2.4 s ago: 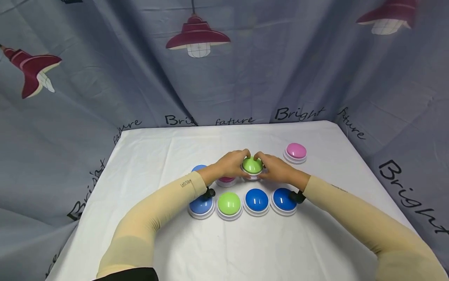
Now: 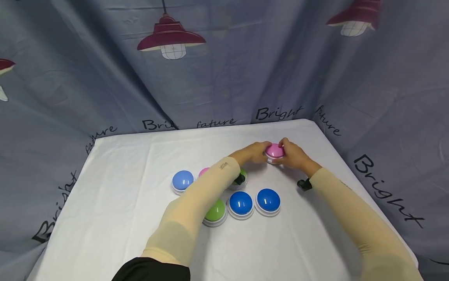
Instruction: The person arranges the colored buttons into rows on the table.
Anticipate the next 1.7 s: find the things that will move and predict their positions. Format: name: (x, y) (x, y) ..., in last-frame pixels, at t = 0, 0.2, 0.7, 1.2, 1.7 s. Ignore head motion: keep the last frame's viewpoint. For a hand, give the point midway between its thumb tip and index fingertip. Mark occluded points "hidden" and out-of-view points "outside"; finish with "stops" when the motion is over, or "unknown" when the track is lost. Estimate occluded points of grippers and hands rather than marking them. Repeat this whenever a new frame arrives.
pink dome button: (275, 152) (270, 155) (264, 163) (261, 173) (261, 175)
left hand: (275, 151) (272, 153) (264, 162) (258, 168) (257, 170)
right hand: (282, 154) (278, 156) (271, 166) (269, 175) (268, 177)

